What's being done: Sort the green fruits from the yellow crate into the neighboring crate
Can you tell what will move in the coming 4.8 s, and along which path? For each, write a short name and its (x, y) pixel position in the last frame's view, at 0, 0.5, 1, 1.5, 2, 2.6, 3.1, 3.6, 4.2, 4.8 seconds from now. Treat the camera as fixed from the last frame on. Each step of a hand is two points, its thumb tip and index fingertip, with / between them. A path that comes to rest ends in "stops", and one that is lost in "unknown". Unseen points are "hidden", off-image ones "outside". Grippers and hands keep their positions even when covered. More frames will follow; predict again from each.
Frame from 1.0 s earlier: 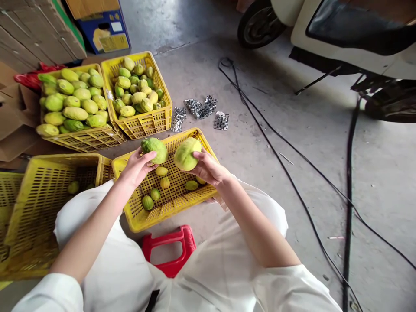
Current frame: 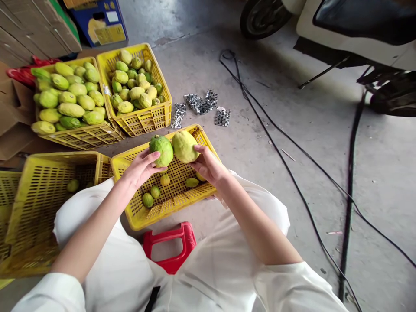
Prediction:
left hand: (163, 152)/(161, 148) (160, 149)/(154, 149) (164, 150)/(159, 150) (163, 150)/(159, 151) (166, 152)/(167, 147) (154, 138)/(153, 143) (160, 144)/(158, 148) (160, 146)/(159, 147) (162, 149)/(156, 145) (154, 140)/(151, 145)
right hand: (189, 145)/(189, 146) (197, 138)/(192, 136) (186, 151)/(192, 143) (195, 136)/(192, 135) (187, 146)/(191, 140) (192, 140)/(193, 141) (187, 146)/(186, 143) (185, 150)/(185, 143) stops

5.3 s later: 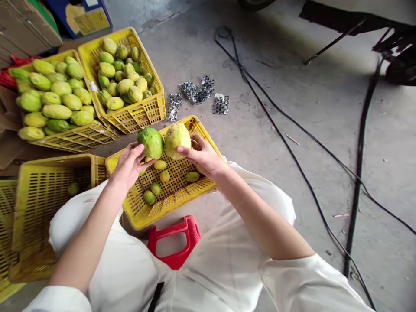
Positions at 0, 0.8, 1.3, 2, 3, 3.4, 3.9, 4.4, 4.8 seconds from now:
bumpy green lemon: (151, 143) (149, 135) (144, 137) (149, 150) stops
left hand: (145, 143)/(141, 144) (146, 145)/(145, 139) (129, 135)/(138, 135) (150, 146)/(148, 136) (152, 147)/(148, 146) (153, 148)/(145, 139) (150, 148)/(145, 141) (150, 147)/(150, 146) (148, 145)/(148, 146)
right hand: (174, 150)/(182, 138) (176, 150)/(184, 137) (180, 144)/(179, 137) (178, 142)/(181, 137) (177, 142)/(181, 134) (180, 138)/(187, 135) (176, 138)/(181, 138) (177, 142)/(186, 136) (176, 147)/(182, 133)

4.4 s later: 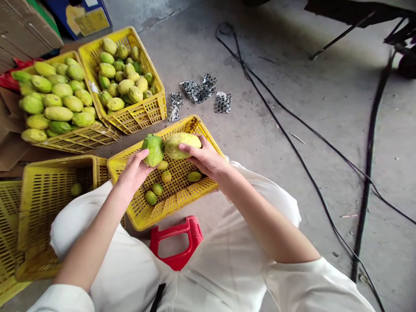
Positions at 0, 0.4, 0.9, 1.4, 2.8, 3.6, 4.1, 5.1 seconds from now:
bumpy green lemon: (153, 150) (151, 149) (149, 149) (145, 149) (145, 153) (138, 153) (145, 149) (141, 149)
large pale yellow lemon: (182, 146) (183, 144) (183, 146) (178, 147) (175, 153) (176, 149) (177, 144) (175, 147)
left hand: (150, 149)/(150, 147) (148, 147)/(148, 148) (145, 144)/(144, 148) (136, 143)/(144, 148) (148, 149)/(142, 153) (138, 146)/(135, 152) (144, 144)/(142, 150) (144, 146)/(139, 147)
right hand: (177, 144)/(186, 137) (176, 149)/(183, 134) (174, 149)/(182, 138) (174, 147)/(178, 142) (170, 151)/(177, 148) (170, 153)/(176, 141) (178, 142)/(178, 141) (173, 145)/(176, 145)

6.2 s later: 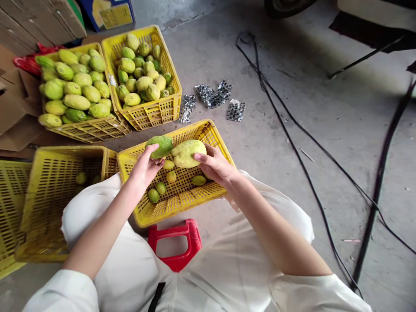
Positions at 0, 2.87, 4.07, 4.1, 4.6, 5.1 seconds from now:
bumpy green lemon: (159, 146) hidden (139, 62) stops
right hand: (189, 157)/(191, 145) (191, 182)/(196, 178) (190, 188)/(189, 187) (190, 188)/(189, 187) (188, 189)/(190, 189) (170, 194)/(172, 191)

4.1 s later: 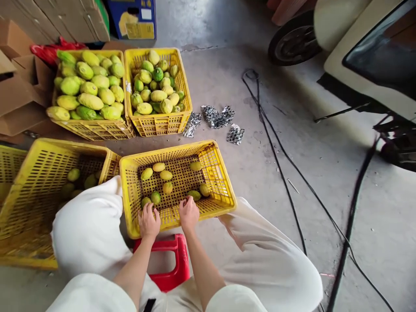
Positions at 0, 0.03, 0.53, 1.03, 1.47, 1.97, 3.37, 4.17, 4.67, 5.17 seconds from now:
smooth green lemon: (155, 198) (155, 198) (155, 198) (155, 198) (153, 197) hidden (220, 203) (212, 192) (212, 187) (213, 185)
oval yellow-green lemon: (147, 174) (147, 174) (147, 174) (147, 174) (147, 174) hidden (156, 184) (168, 181) (175, 175) (175, 176)
left hand: (152, 209)/(154, 204) (152, 210)/(154, 205) (153, 213)/(154, 208) (156, 218)/(160, 217) (158, 221)/(162, 220) (159, 223)/(163, 221) (162, 181)/(156, 173) (176, 184)/(169, 171) (181, 178)/(168, 171) (182, 184)/(168, 166)
right hand: (185, 202)/(184, 201) (185, 203)/(184, 202) (183, 203)/(185, 203) (163, 205)/(166, 202) (150, 199)/(156, 192) (141, 176)/(137, 179) (219, 197)/(214, 194) (196, 199)/(212, 180) (199, 195)/(208, 178) (206, 192)/(212, 172)

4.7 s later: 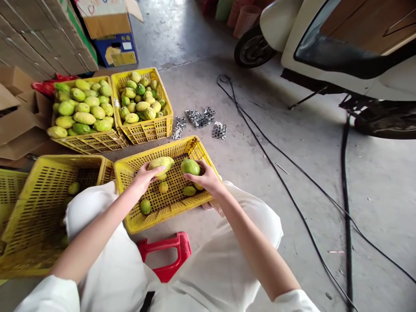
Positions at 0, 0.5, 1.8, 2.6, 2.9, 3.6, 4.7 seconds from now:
smooth green lemon: (190, 167) (188, 163) (186, 162) (186, 162) (191, 159) (184, 164) (188, 159)
left hand: (166, 166)/(156, 164) (165, 168)/(155, 158) (158, 163)/(156, 162) (160, 166)/(161, 164) (159, 163)/(159, 162) (163, 167)/(161, 163) (164, 169)/(164, 160)
right hand: (181, 176)/(190, 164) (183, 169)/(190, 156) (186, 162)/(187, 156) (186, 161)/(190, 159) (191, 158)/(193, 157) (185, 159)/(186, 162) (182, 162)/(186, 157)

